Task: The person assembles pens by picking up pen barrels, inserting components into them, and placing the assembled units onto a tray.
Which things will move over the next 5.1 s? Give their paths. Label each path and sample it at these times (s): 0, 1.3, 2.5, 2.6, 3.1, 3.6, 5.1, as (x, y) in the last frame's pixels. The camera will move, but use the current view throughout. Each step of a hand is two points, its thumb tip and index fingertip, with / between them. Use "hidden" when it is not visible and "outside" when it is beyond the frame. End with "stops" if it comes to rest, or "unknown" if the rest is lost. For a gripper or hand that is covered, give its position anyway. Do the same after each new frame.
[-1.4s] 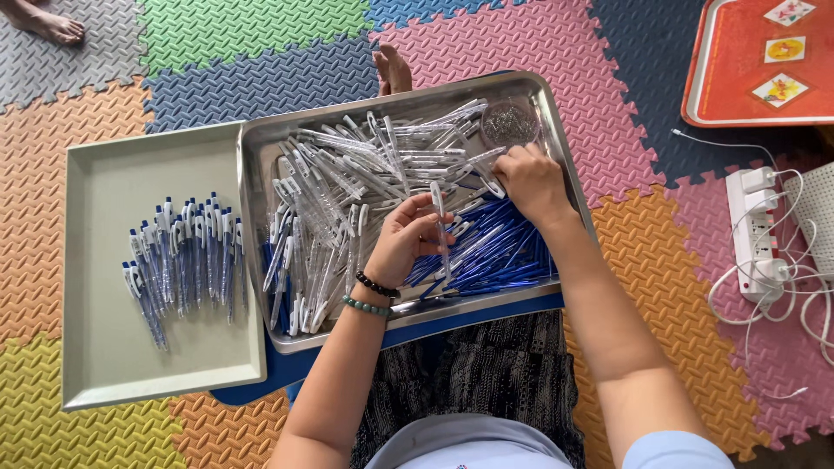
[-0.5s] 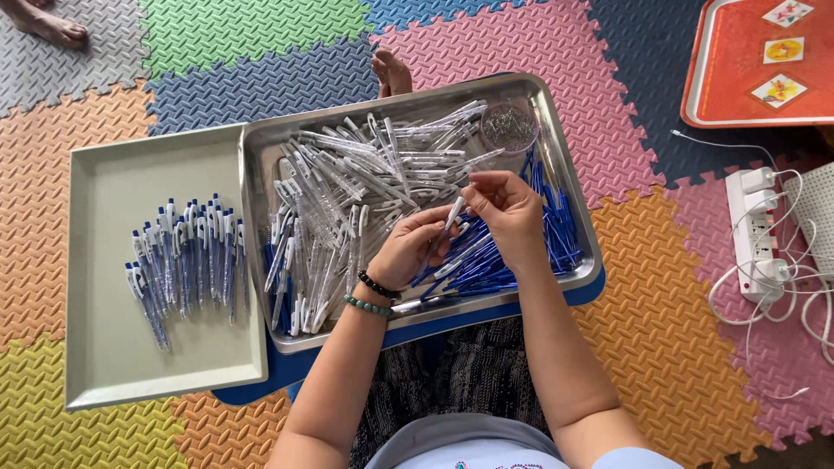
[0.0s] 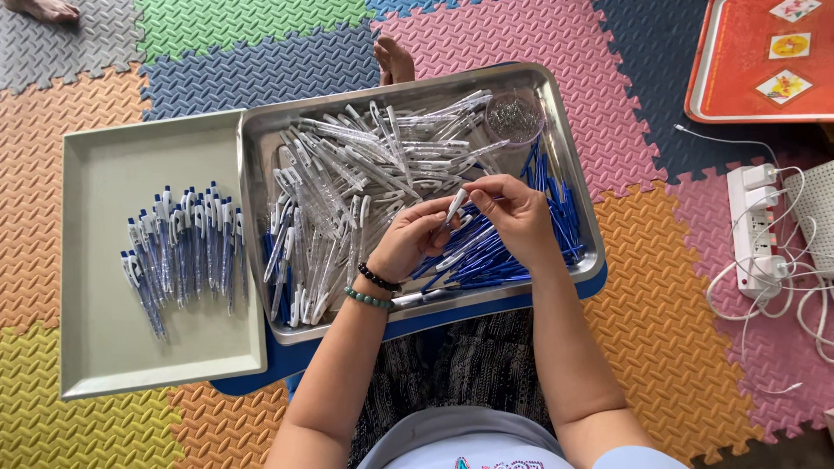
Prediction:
clear pen barrel with white clip: (448, 218) (422, 198) (449, 218) (448, 218) (445, 215) (444, 219) (438, 211)
blue ink refill: hidden (462, 223) (479, 179) (469, 185) (447, 209) hidden hidden
left hand: (442, 216)/(457, 195) (419, 195)/(430, 174) (446, 218)/(461, 201) (444, 216)/(459, 199) (441, 212)/(456, 195) (444, 211)/(457, 194) (439, 207)/(449, 188)
right hand: (471, 191)/(465, 185) (467, 220)/(471, 212) (489, 148)/(507, 141) (472, 162)/(489, 157) (454, 180)/(461, 180) (459, 179)/(461, 179) (464, 177)/(458, 174)

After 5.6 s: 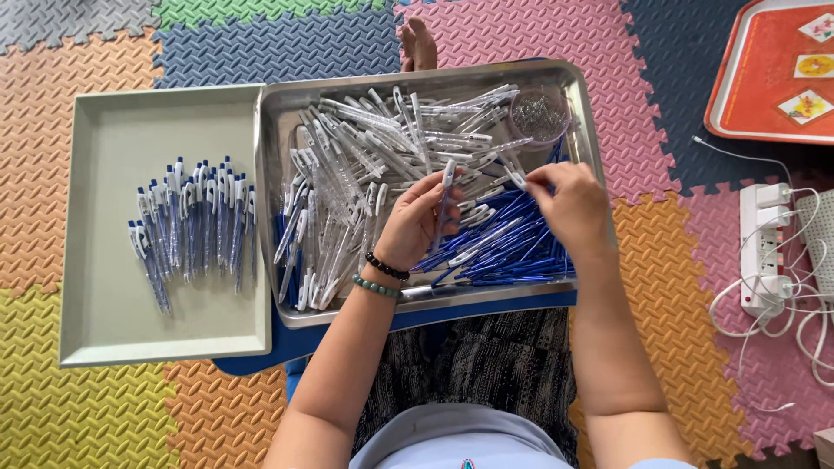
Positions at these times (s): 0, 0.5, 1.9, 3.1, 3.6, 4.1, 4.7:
clear pen barrel with white clip: (444, 202) (446, 199) (456, 203) (460, 206) (456, 207) (457, 196) (200, 194)
blue pen push button: hidden hidden (503, 160) (477, 179) (468, 179) (471, 167) hidden
left hand: (441, 189)/(455, 170) (444, 189)/(459, 174) (454, 193)/(475, 188) (456, 199)/(475, 191) (452, 197)/(471, 189) (454, 196)/(469, 184) (219, 213)/(199, 172)
right hand: (526, 186)/(528, 183) (499, 188)/(503, 186) (506, 151)/(511, 138) (480, 163)/(479, 162) (473, 172)/(467, 174) (480, 165)/(475, 155) (575, 179)/(573, 174)

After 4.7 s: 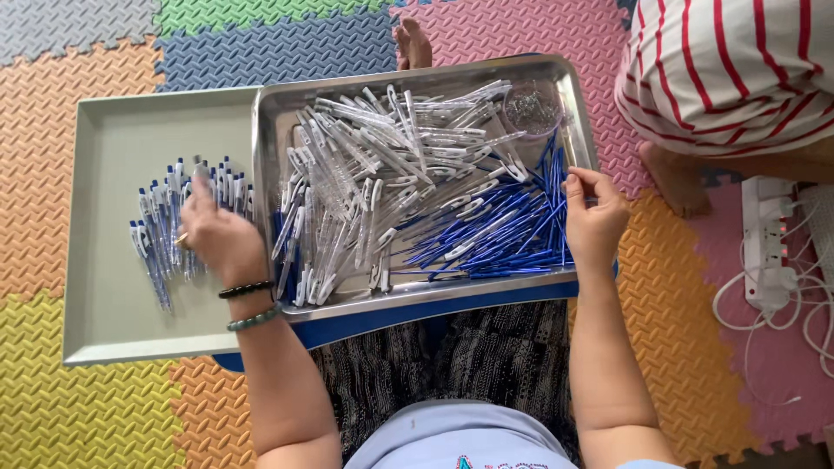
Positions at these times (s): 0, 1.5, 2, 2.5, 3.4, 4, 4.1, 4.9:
clear pen barrel with white clip: hidden (371, 170) (453, 179) (452, 189) (455, 188) (464, 189) (466, 191) (455, 187)
left hand: (220, 214)/(200, 174) (376, 194)/(372, 171) (453, 177)/(456, 152) (450, 188)/(455, 163) (457, 194)/(460, 169) (461, 201)/(467, 176) (461, 202)/(469, 177) (457, 198)/(462, 169)
right hand: (572, 175)/(569, 170) (545, 201)/(549, 201) (528, 197)/(530, 196) (547, 122)/(550, 118) (531, 119)/(532, 106) (495, 152)/(497, 152) (496, 152)/(499, 153) (561, 224)/(570, 221)

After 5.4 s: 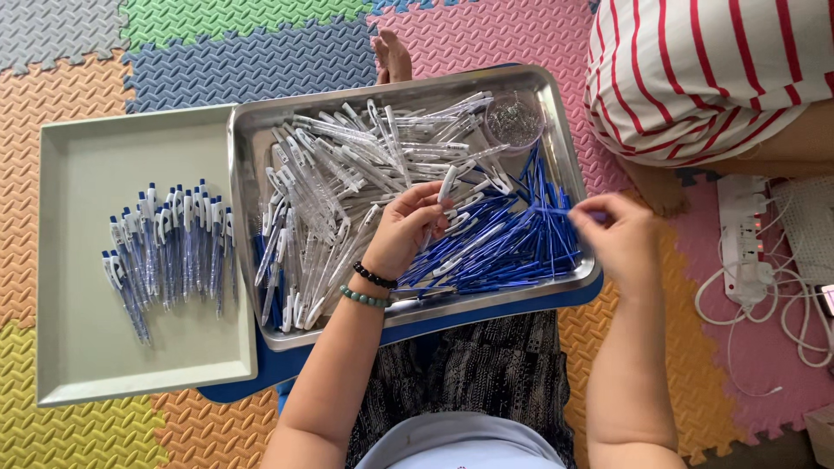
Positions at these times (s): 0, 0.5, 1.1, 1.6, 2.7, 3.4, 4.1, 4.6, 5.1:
blue ink refill: (547, 211) (560, 141) (479, 153) (440, 210) hidden hidden hidden hidden hidden
blue pen push button: hidden hidden hidden hidden (491, 179) (494, 161) (473, 164) stops
right hand: (569, 215)/(574, 209) (556, 134)/(590, 110) (483, 140)/(501, 115) (451, 171)/(448, 160) (482, 188)/(493, 161) (491, 152)/(509, 144) (473, 157)/(483, 147) stops

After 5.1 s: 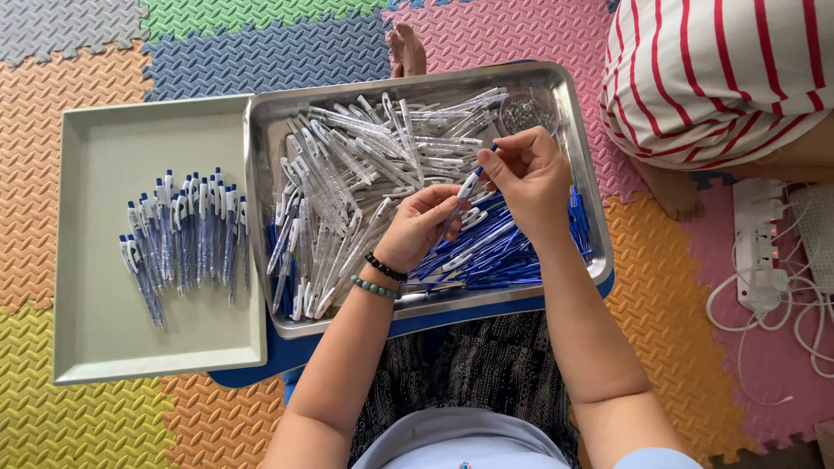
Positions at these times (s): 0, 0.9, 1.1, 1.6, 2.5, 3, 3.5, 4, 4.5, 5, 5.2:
clear pen barrel with white clip: (460, 199) (457, 203) (458, 201) (459, 198) (464, 207) (462, 205) (390, 184) (203, 238) (230, 266) stops
clear pen barrel with white clip: hidden hidden hidden hidden hidden hidden hidden hidden (376, 213) (424, 167) (424, 174)
blue pen push button: (486, 159) (477, 165) (479, 168) (473, 173) (482, 181) (480, 178) (363, 188) (246, 199) (270, 233) stops
left hand: (455, 199)/(463, 189) (455, 198)/(464, 186) (455, 199)/(463, 187) (456, 198)/(463, 190) (459, 204)/(467, 197) (458, 203)/(465, 198) (403, 184)/(401, 161) (277, 209)/(277, 207) (381, 224)/(376, 207) (424, 166)/(424, 150) (424, 175)/(423, 158)
right hand: (483, 153)/(500, 147) (476, 160)/(484, 151) (486, 150)/(490, 156) (473, 165)/(482, 173) (482, 169)/(487, 181) (482, 169)/(481, 177) (520, 170)/(518, 162) (550, 183)/(547, 176) (568, 175)/(566, 169) (532, 119)/(536, 114) (526, 118)/(533, 112)

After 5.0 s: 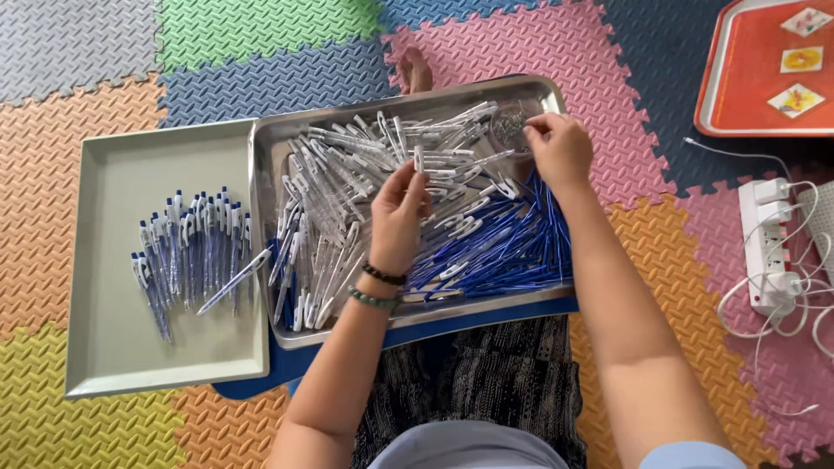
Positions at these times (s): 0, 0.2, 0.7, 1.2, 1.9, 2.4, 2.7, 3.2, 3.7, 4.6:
clear pen barrel with white clip: (418, 180) (419, 187) (433, 196) (434, 197) (437, 199) (437, 201) (436, 203) (444, 204) (441, 204) (436, 208)
left hand: (418, 179)/(418, 164) (419, 188)/(418, 172) (434, 197)/(432, 180) (436, 196)/(436, 179) (435, 199)/(437, 182) (436, 199)/(441, 182) (433, 197)/(445, 180) (441, 203)/(454, 187) (438, 202)/(451, 186) (433, 199)/(446, 182)
right hand: (525, 130)/(529, 126) (519, 130)/(526, 124) (530, 123)/(536, 119) (541, 111)/(541, 114) (515, 117)/(517, 111) (531, 104)/(539, 106) (489, 134)/(495, 129) (458, 159)/(467, 155) (467, 165)/(470, 162) (508, 210)/(505, 201)

